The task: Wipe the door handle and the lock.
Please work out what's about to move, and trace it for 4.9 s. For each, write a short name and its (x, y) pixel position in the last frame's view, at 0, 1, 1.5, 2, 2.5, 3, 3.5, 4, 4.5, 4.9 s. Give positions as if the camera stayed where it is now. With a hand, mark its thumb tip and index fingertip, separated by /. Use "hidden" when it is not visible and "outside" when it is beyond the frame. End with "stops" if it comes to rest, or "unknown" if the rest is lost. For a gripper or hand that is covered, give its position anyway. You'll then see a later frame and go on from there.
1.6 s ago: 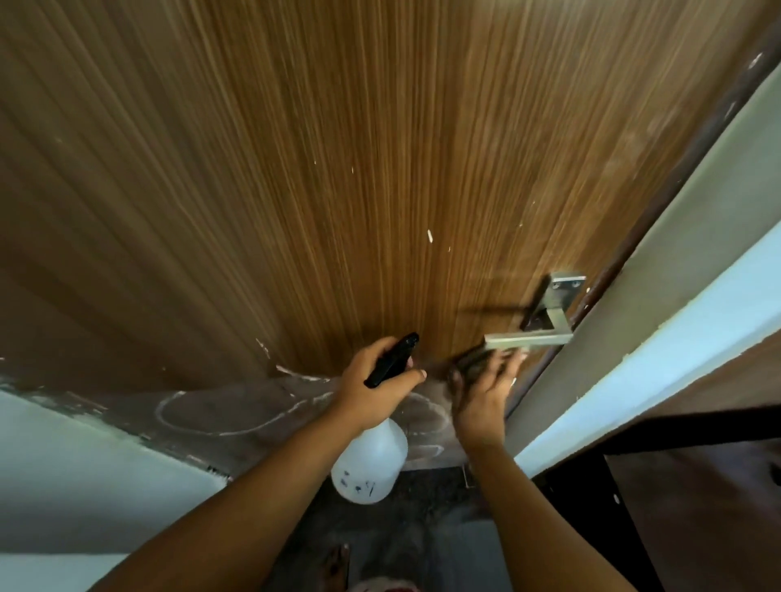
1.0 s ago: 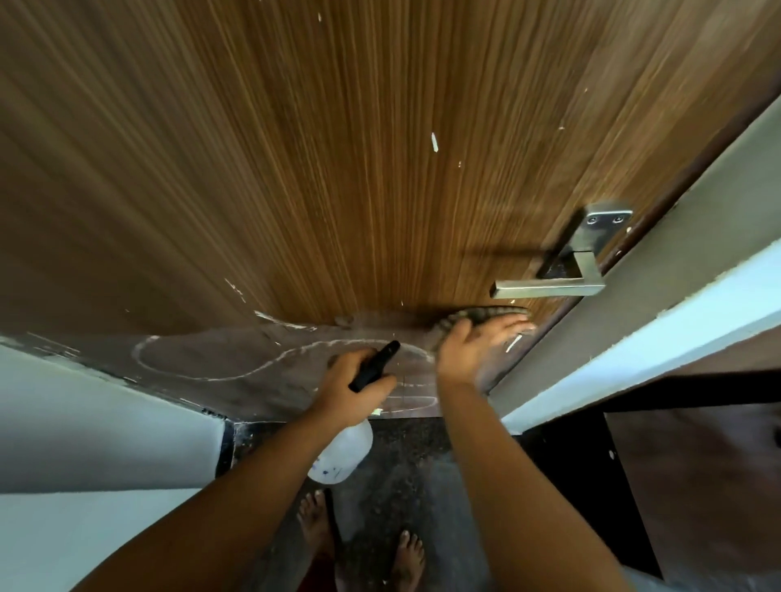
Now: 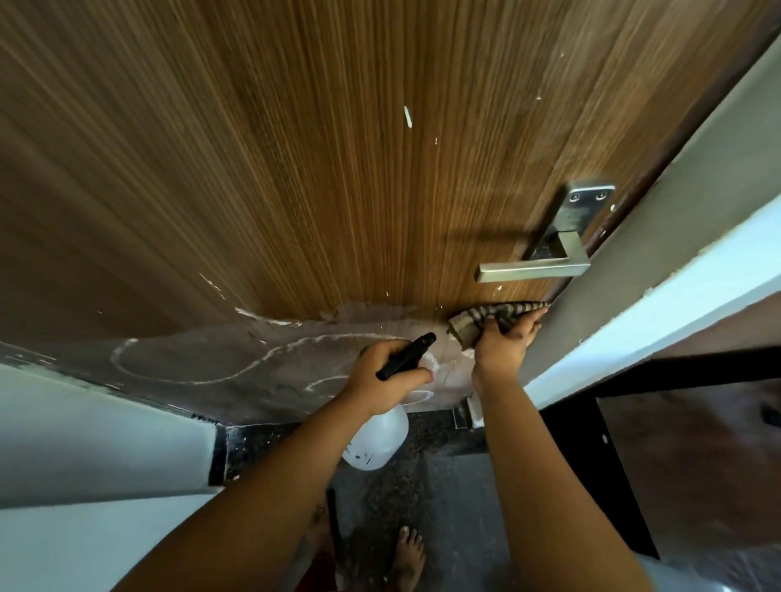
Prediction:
white spray bottle with black trigger: (382, 424) (334, 437) (317, 428) (282, 400) (325, 399) (322, 413) (331, 413) (270, 433) (247, 424) (221, 442)
checkered cloth: (492, 317) (454, 325) (451, 326) (349, 333) (416, 280) (469, 346) (490, 330) (335, 359) (291, 314) (243, 327)
left hand: (429, 376)/(424, 375) (367, 372)/(365, 368) (366, 370)/(356, 367) (311, 356)/(310, 355) (344, 370)/(342, 353) (341, 378)/(340, 373) (347, 377)/(344, 376) (277, 397)/(275, 388) (250, 384)/(250, 382) (222, 399)/(215, 396)
right hand: (491, 319)/(544, 306) (447, 323)/(500, 317) (450, 322)/(497, 320) (321, 336)/(330, 317) (384, 287)/(418, 267) (459, 342)/(488, 334) (481, 330)/(513, 318) (316, 368)/(297, 360) (265, 323)/(252, 297) (235, 344)/(211, 320)

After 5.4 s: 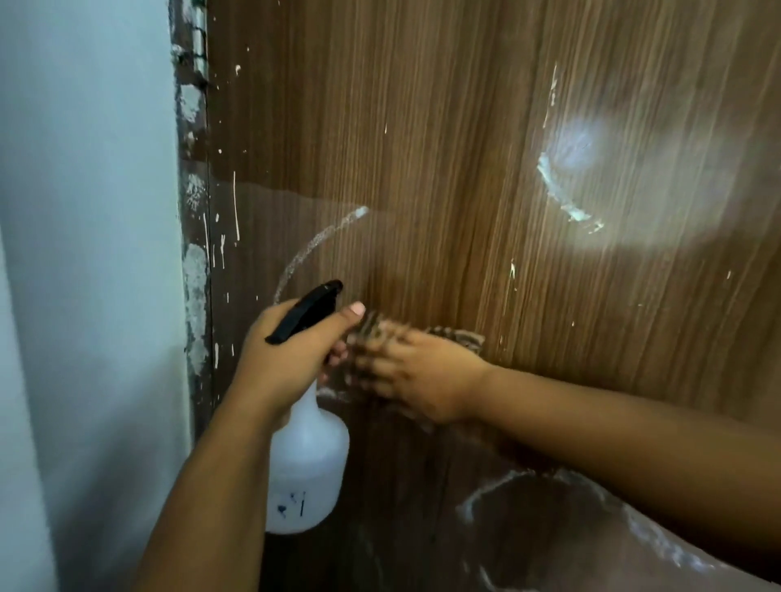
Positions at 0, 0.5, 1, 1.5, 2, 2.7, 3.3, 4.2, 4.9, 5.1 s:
white spray bottle with black trigger: (307, 430) (252, 453) (219, 500) (190, 485) (200, 481) (172, 480) (188, 493) (311, 521) outside outside
checkered cloth: (403, 354) (441, 125) (408, 211) (290, 395) (275, 222) (251, 187) (285, 265) (313, 381) (765, 487) (609, 465)
left hand: (357, 303)/(351, 309) (297, 321)/(290, 320) (276, 374)/(257, 383) (215, 365)/(210, 381) (210, 377)/(201, 398) (190, 367)/(177, 396) (209, 364)/(206, 382) (348, 398)/(336, 401) (577, 477)/(561, 484) (618, 498)/(595, 481)
right hand: (390, 402)/(354, 372) (390, 149)/(393, 92) (373, 237)/(362, 190) (282, 439)/(251, 420) (251, 267)/(234, 227) (218, 225)/(198, 177) (248, 286)/(249, 233) (317, 420)/(313, 377) (733, 477)/outside (565, 494)/(570, 447)

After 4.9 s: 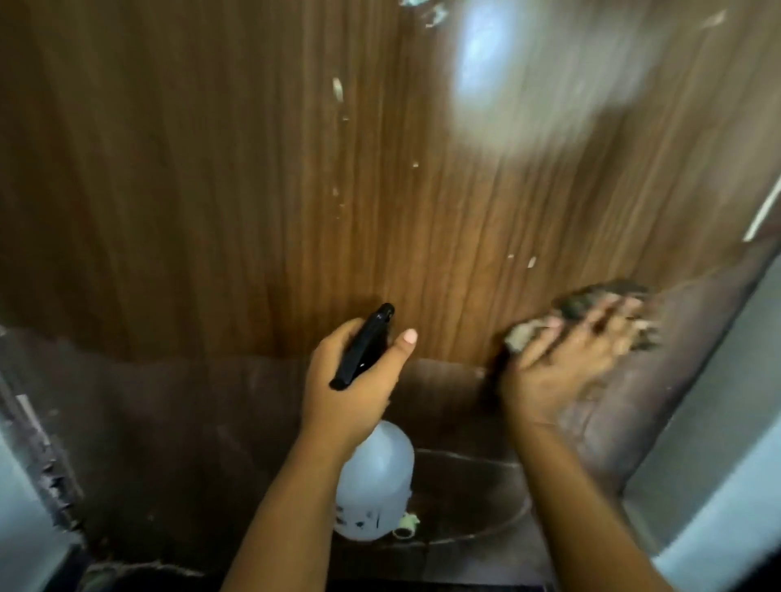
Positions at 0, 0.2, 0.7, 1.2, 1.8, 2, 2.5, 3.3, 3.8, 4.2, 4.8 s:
white spray bottle with black trigger: (376, 449) (400, 459) (517, 429) (555, 380) (512, 477) (504, 502) (456, 526) (457, 535) (428, 540) (398, 564) outside
checkered cloth: (586, 322) (458, 324) (643, 332) outside (639, 315) (660, 349) (653, 365) (590, 454) (578, 424) (556, 342) (545, 344)
left hand: (413, 336)/(401, 346) (446, 348)/(434, 337) (573, 325)/(547, 334) (621, 275)/(589, 280) (561, 371)/(543, 380) (546, 400)/(535, 398) (502, 425)/(489, 427) (498, 434)/(486, 438) (467, 437)/(458, 439) (433, 462)/(415, 478) (371, 469)/(351, 480)
right hand: (562, 317)/(610, 296) (419, 358)/(418, 311) (625, 323)/(676, 309) outside (597, 320)/(645, 278) (634, 352)/(681, 324) (632, 358)/(681, 350) (594, 433)/(612, 442) (551, 411)/(594, 403) (508, 360)/(543, 318) (530, 355)/(573, 332)

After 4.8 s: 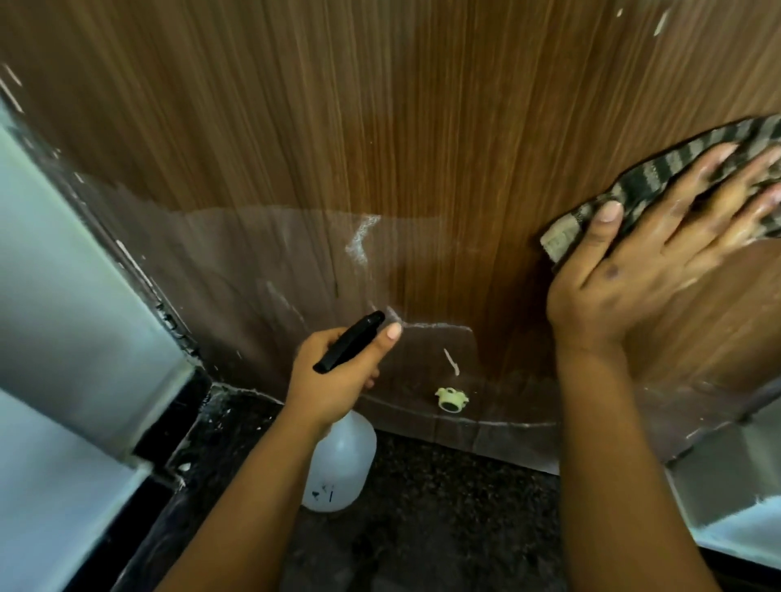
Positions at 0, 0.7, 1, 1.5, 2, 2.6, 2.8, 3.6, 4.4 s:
white spray bottle with black trigger: (342, 436) (278, 395) (236, 410) (221, 396) (189, 394) (164, 384) (157, 377) (83, 349) (41, 355)
checkered cloth: (669, 189) (457, 167) (390, 326) (355, 112) (346, 126) (320, 308) (210, 93) (112, 113) (194, 276)
left hand: (394, 331)/(384, 344) (323, 304)/(316, 321) (290, 323)/(273, 341) (254, 303)/(255, 320) (234, 308)/(240, 321) (199, 293)/(205, 307) (186, 291)/(192, 304) (95, 247)/(118, 273) (27, 252)/(74, 281)
right hand: (635, 205)/(730, 170) (418, 195)/(422, 128) (383, 347)/(355, 324) (327, 142)/(322, 69) (314, 158)/(327, 89) (320, 333)/(300, 320) (201, 142)/(168, 72) (112, 146)/(60, 88) (196, 298)/(186, 295)

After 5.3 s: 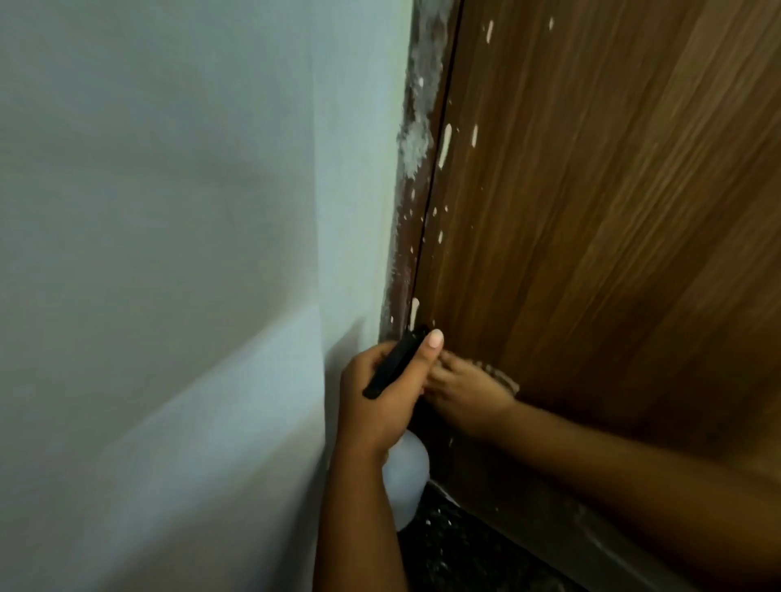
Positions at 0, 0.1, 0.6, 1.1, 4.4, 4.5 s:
white spray bottle with black trigger: (404, 458) (416, 465) (453, 469) (555, 529) outside outside
checkered cloth: (470, 372) (467, 315) (616, 393) outside hidden hidden
left hand: (438, 338)/(437, 360) (451, 345)/(446, 372) (487, 359)/(478, 373) (627, 420)/(578, 441) outside outside
right hand: (454, 406)/(441, 381) (455, 352)/(439, 315) unknown

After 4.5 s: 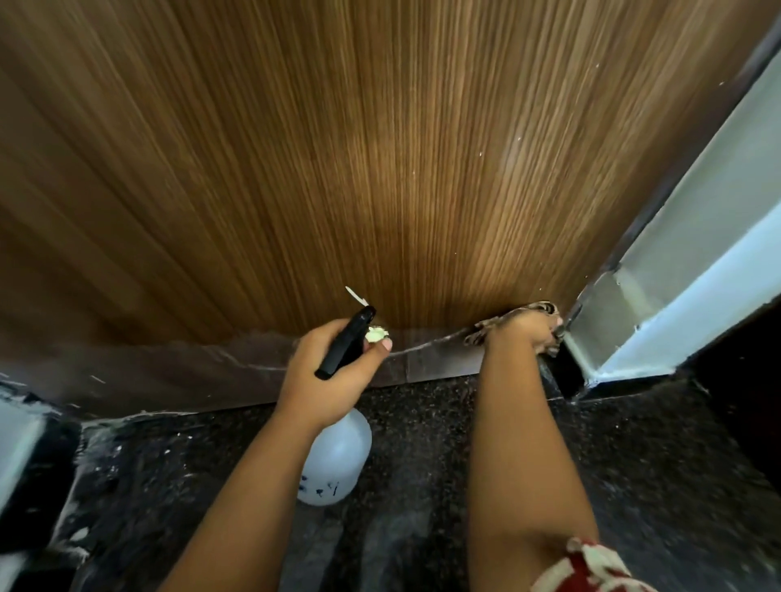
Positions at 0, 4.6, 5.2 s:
white spray bottle with black trigger: (338, 436) (310, 484) (317, 493)
left hand: (392, 339)/(373, 351) (337, 381)/(329, 392) (352, 392)/(334, 417)

